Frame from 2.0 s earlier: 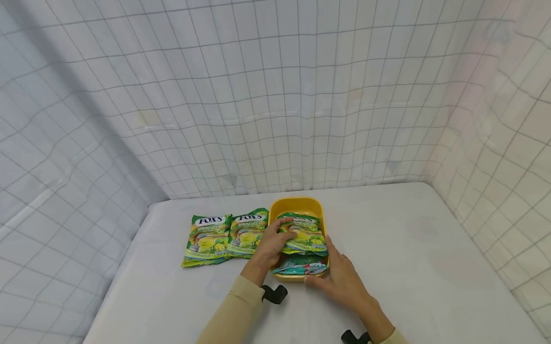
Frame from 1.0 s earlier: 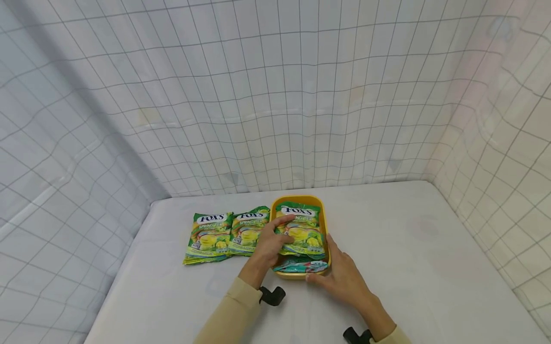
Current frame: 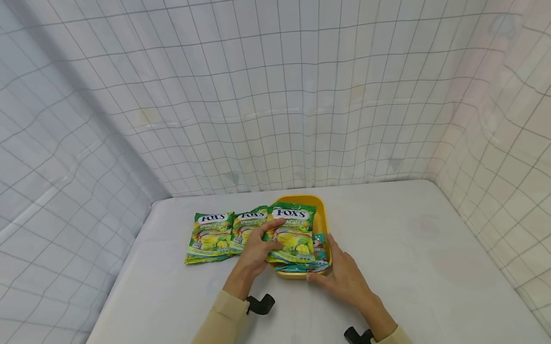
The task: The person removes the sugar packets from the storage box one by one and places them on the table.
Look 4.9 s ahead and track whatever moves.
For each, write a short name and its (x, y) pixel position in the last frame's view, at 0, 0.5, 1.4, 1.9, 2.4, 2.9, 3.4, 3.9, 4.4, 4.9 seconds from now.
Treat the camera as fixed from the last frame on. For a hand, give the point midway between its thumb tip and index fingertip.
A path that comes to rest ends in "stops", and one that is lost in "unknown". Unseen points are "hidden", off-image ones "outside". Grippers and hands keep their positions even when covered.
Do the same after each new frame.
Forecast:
green and yellow Fox's candy packet: (291, 232) (280, 235) (257, 232) (244, 245) (238, 262) (243, 275) (244, 277) (247, 280) stops
left hand: (277, 232) (267, 233) (243, 234) (231, 245) (226, 261) (233, 271) (230, 273) (226, 269) (220, 264) (226, 255)

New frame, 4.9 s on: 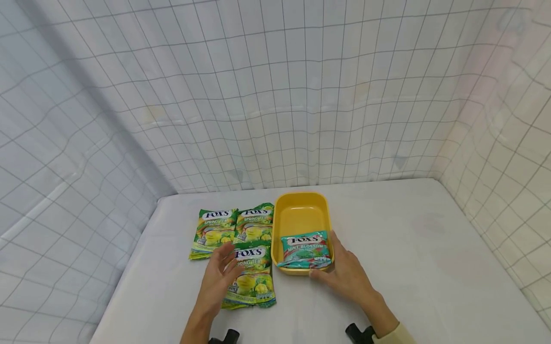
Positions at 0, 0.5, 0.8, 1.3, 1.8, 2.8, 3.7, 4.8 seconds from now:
left hand: (230, 251) (240, 241) (246, 235) (256, 229) (265, 230) (284, 235) stops

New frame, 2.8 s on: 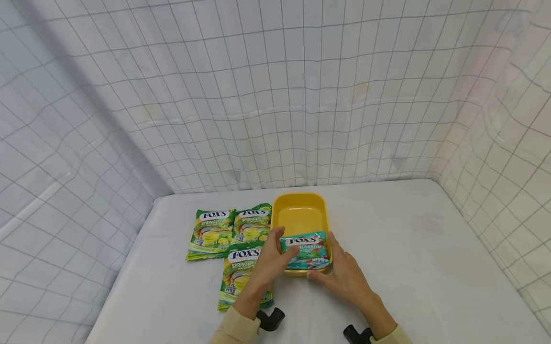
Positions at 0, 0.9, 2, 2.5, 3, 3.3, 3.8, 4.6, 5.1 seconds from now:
teal Fox's mint candy packet: (305, 251) (306, 251) (306, 245) (307, 245) (305, 242) (304, 243) (301, 236) (280, 232) (262, 235)
left hand: (282, 236) (286, 236) (284, 233) (289, 235) (289, 232) (289, 235) (284, 231) (260, 230) (243, 234)

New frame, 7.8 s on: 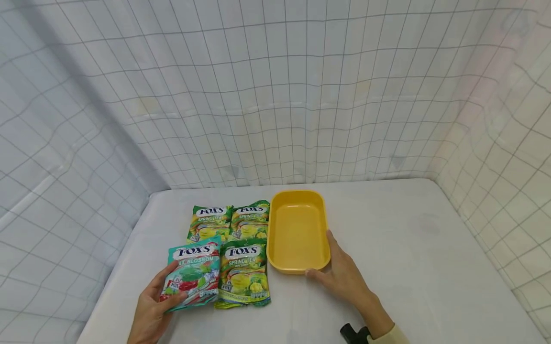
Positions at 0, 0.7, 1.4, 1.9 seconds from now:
left hand: (176, 273) (186, 274) (175, 265) (177, 257)

